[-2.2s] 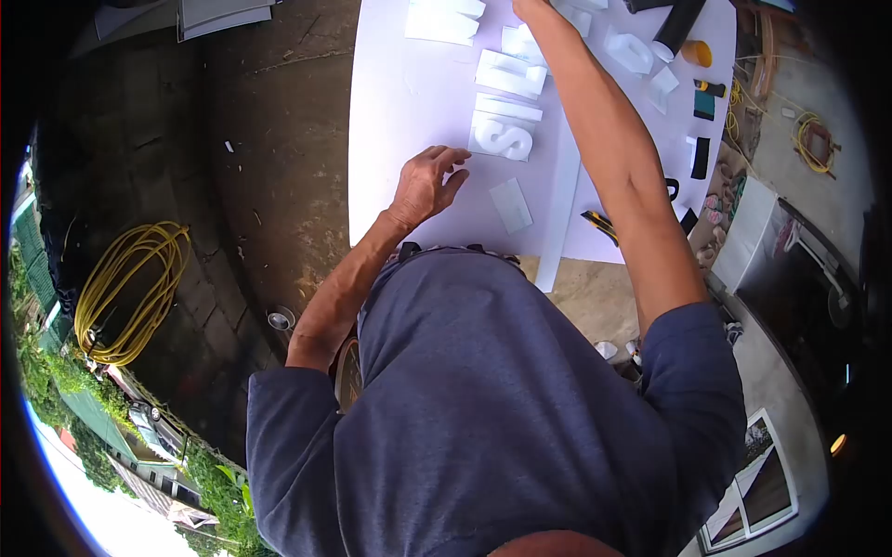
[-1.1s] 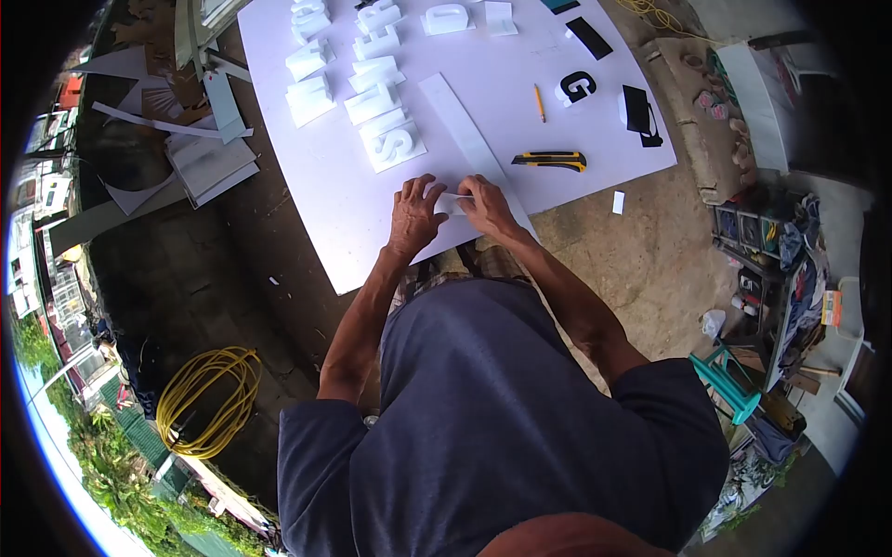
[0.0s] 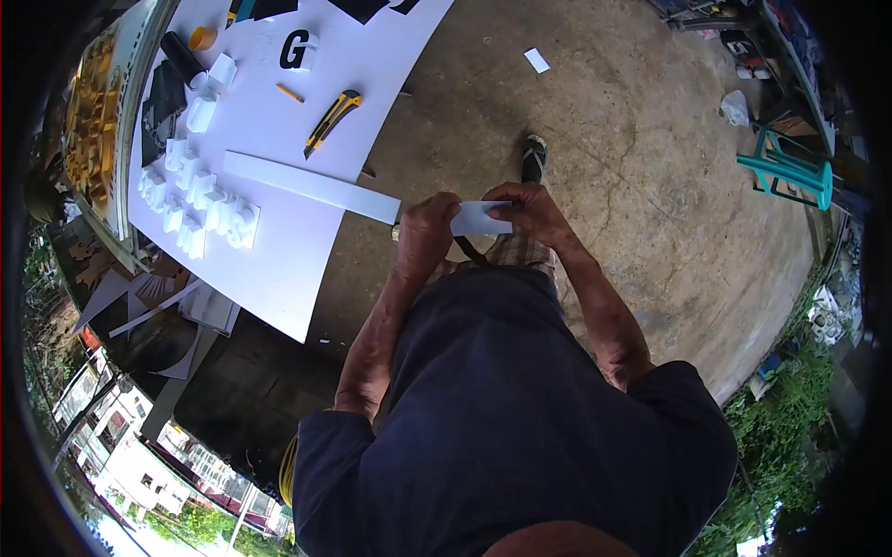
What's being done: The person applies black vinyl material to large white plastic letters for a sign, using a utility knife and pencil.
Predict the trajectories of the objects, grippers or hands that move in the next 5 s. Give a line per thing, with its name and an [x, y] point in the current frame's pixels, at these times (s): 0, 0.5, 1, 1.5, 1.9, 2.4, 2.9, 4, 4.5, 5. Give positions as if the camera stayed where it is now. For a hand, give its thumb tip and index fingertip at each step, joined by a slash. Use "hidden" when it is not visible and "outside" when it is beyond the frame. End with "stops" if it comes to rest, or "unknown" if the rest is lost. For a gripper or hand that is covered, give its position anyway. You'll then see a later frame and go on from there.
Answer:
white rectangular backing paper scrap: [481, 217] [597, 118] [582, 81] [546, 65] [533, 71] [557, 67] outside outside outside [629, 142]
small white backing paper scrap: [537, 60] [537, 60] [537, 60] [537, 60] [537, 70] [548, 72] outside outside outside [621, 149]
left hand: [457, 206]/[456, 200] [527, 156]/[515, 136] [523, 165]/[486, 153] [522, 131]/[492, 121] [521, 118]/[489, 112] [564, 73]/[535, 68] outside outside [586, 8]/[573, 15] [619, 141]/[610, 146]
right hand: [491, 212]/[483, 201] [602, 126]/[600, 119] [589, 87]/[592, 87] [554, 63]/[552, 62] [538, 66]/[538, 67] [565, 71]/[562, 68] outside outside outside [614, 137]/[604, 141]

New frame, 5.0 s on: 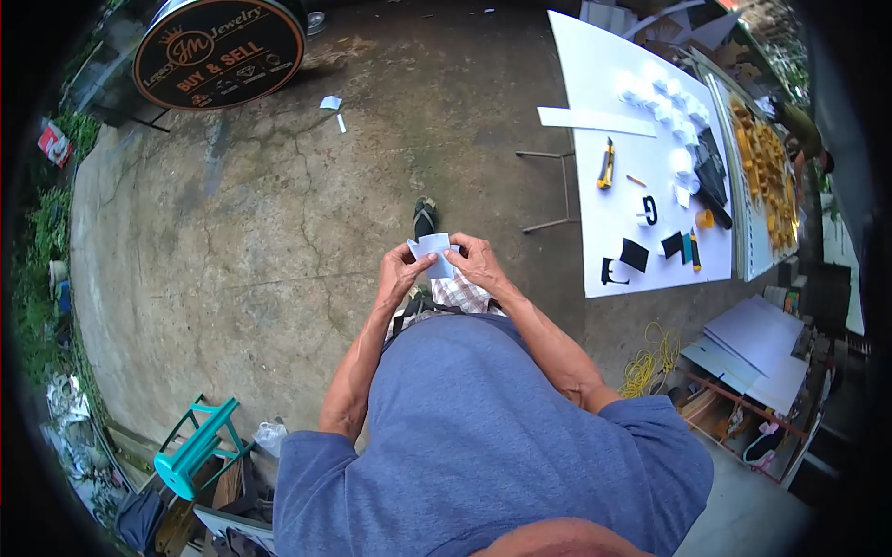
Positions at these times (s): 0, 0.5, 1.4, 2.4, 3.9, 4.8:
white rectangular backing paper scrap: [436, 256] [340, 136] [326, 106] [336, 128] [335, 122] [397, 129]
small white backing paper scrap: [425, 252] [321, 135] [326, 105] [335, 128] [335, 121] [397, 125]
curled white backing paper scrap: [330, 102] [330, 102] [330, 102] [338, 129] [336, 125] [396, 135]
left hand: [435, 255]/[430, 250] [307, 147]/[306, 152] [265, 142]/[258, 142] [267, 128]/[263, 127] [280, 140]/[275, 140] [395, 117]/[394, 117]
right hand: [445, 252]/[444, 246] [341, 129]/[344, 129] [330, 104]/[332, 102] [342, 125]/[346, 124] [338, 118]/[341, 117] [402, 132]/[404, 135]

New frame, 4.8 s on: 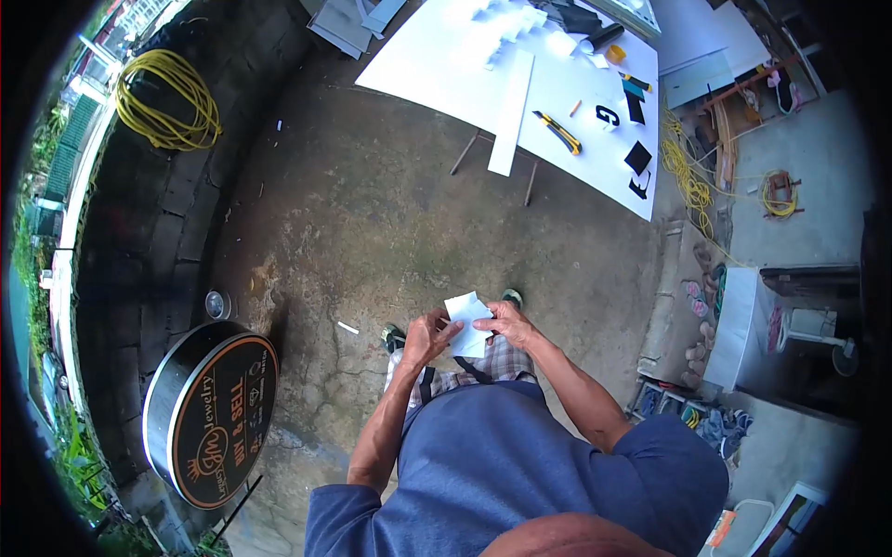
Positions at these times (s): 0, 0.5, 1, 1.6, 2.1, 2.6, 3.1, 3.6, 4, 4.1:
white rectangular backing paper scrap: [468, 324] [659, 302] [681, 261] [703, 270] [722, 239] [710, 164] [699, 80] [687, 68] [654, 78] [643, 72]
small white backing paper scrap: [468, 324] [659, 302] [681, 261] [703, 270] [722, 239] [710, 164] [699, 80] [687, 68] [654, 78] [643, 72]
curled white backing paper scrap: [468, 324] [663, 301] [684, 258] [706, 267] [724, 235] [713, 160] [703, 76] [690, 65] [657, 75] [646, 69]
larger white backing paper scrap: [596, 60] [596, 60] [596, 60] [596, 60] [585, 60] [607, 54] [695, 77] [686, 69] [654, 78] [643, 71]
left hand: [459, 323]/[449, 319] [747, 230]/[737, 238] [816, 164]/[814, 174] [617, 68]/[605, 64] [577, 59]/[575, 60] [600, 49]/[601, 47] [693, 69]/[689, 69] [684, 63]/[679, 60] [672, 105]/[663, 105] [673, 136]/[660, 138]
right hand: [476, 323]/[473, 318] [660, 305]/[660, 305] [684, 263]/[682, 264] [706, 271]/[705, 271] [725, 239]/[723, 239] [713, 164]/[712, 165] [700, 78]/[696, 81] [687, 70]/[683, 71] [656, 76]/[654, 78] [645, 70]/[643, 72]

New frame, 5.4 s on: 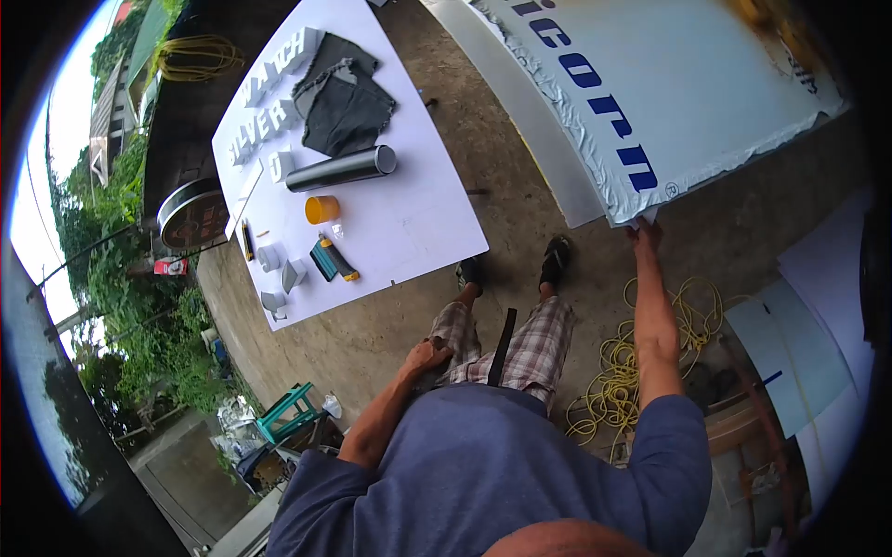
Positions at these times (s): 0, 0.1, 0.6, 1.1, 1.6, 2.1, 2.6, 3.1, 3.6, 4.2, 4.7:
white rectangular backing paper scrap: [641, 220] [644, 213] [633, 217] [604, 263] [600, 288] [609, 269] [654, 178] hidden hidden hidden hidden
small white backing paper scrap: hidden hidden [633, 217] [604, 263] [600, 288] [609, 269] hidden hidden hidden hidden hidden
curled white backing paper scrap: hidden hidden [633, 217] [604, 263] [600, 288] [609, 269] hidden hidden hidden hidden hidden
larger white backing paper scrap: hidden hidden [634, 217] [604, 263] [601, 288] [609, 269] hidden hidden hidden hidden hidden
left hand: [452, 352]/[439, 342] [452, 354]/[440, 343] [453, 346]/[442, 335] [458, 351]/[447, 344] [464, 351]/[459, 352] [428, 368]/[430, 371] [451, 354]/[446, 360] [457, 370]/[455, 376] [446, 406]/[449, 404] [412, 392]/[420, 391] [340, 381]/[345, 378]
right hand: [637, 212]/[639, 208] [640, 207]/[640, 203] [640, 221]/[639, 218] [608, 268]/[611, 263] [601, 293]/[606, 289] [612, 272]/[614, 270] [648, 171]/[648, 169] [608, 276]/[608, 277] [562, 358]/[562, 360] [339, 332]/[346, 329] [282, 331]/[289, 330]

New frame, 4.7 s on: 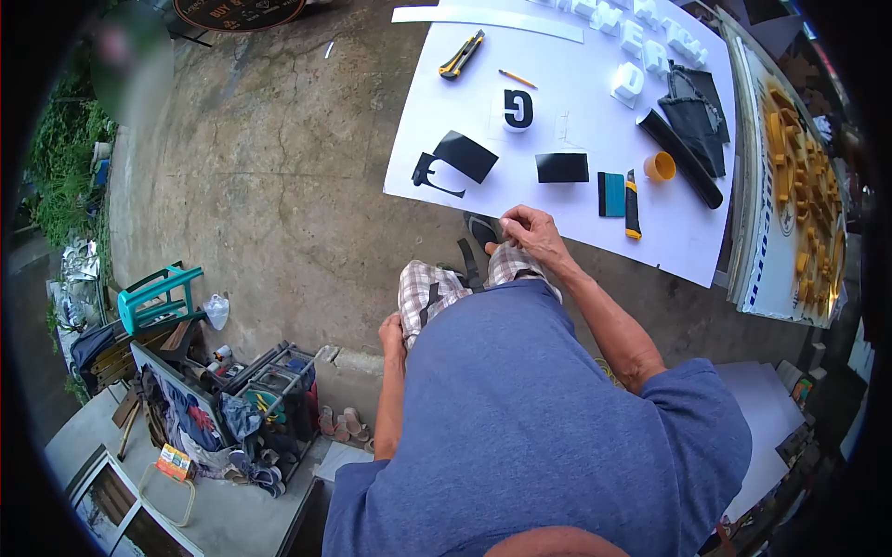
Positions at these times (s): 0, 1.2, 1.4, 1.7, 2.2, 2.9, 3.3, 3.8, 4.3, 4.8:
left hand: [402, 315]/[407, 312] [300, 93]/[306, 100] [320, 49]/[329, 59] outside/[382, 12] [410, 4]/[415, 7] [430, 16]/[446, 6] [431, 19]/[453, 8] [434, 20]/[459, 9] [442, 20]/[473, 12] [458, 22]/[490, 16]
right hand: [504, 221]/[503, 225] [352, 69]/[351, 76] [379, 31]/[376, 38] [408, 31]/[406, 39] [470, 34]/[470, 40] [665, 176]/[659, 185] [661, 149]/[652, 160] [671, 141]/[679, 169] [668, 120]/[686, 160] [676, 126]/[686, 160]

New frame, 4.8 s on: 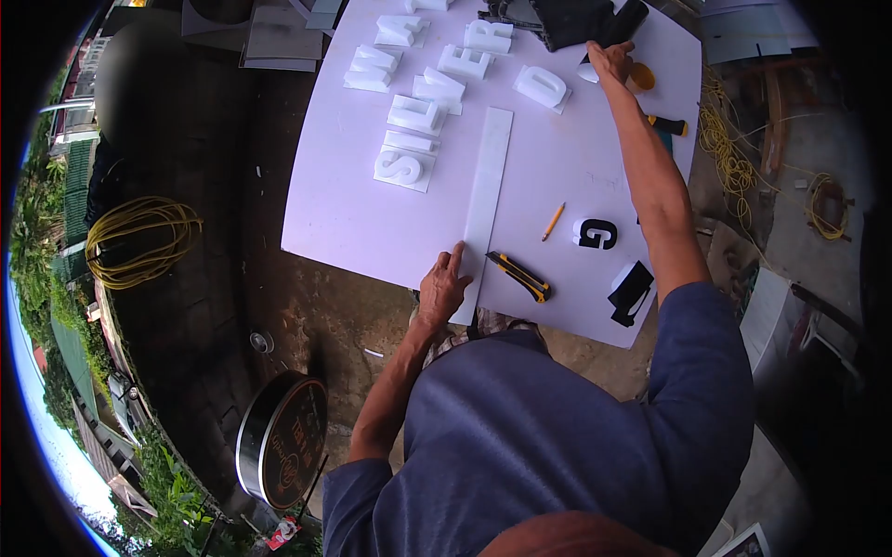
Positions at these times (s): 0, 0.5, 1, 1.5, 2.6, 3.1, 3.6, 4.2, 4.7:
black vinyl roll: [615, 35] [427, 117] [313, 270] [320, 259] [445, 272] [397, 251] [402, 257] [345, 274] [337, 243]
left hand: [468, 279]/[461, 244] [428, 219]/[407, 185] [326, 284]/[341, 253] [338, 268]/[342, 239] [449, 294]/[438, 231] [409, 287]/[413, 254] [427, 297]/[414, 256] [385, 292]/[352, 264] [375, 258]/[344, 234]
right hand: [588, 46]/[625, 49] [471, 208]/[486, 143] [356, 301]/[372, 275] [369, 285]/[371, 277] [490, 264]/[485, 270] [442, 253]/[444, 256] [460, 246]/[463, 235] [437, 27]/[432, 10] [439, 3]/outside

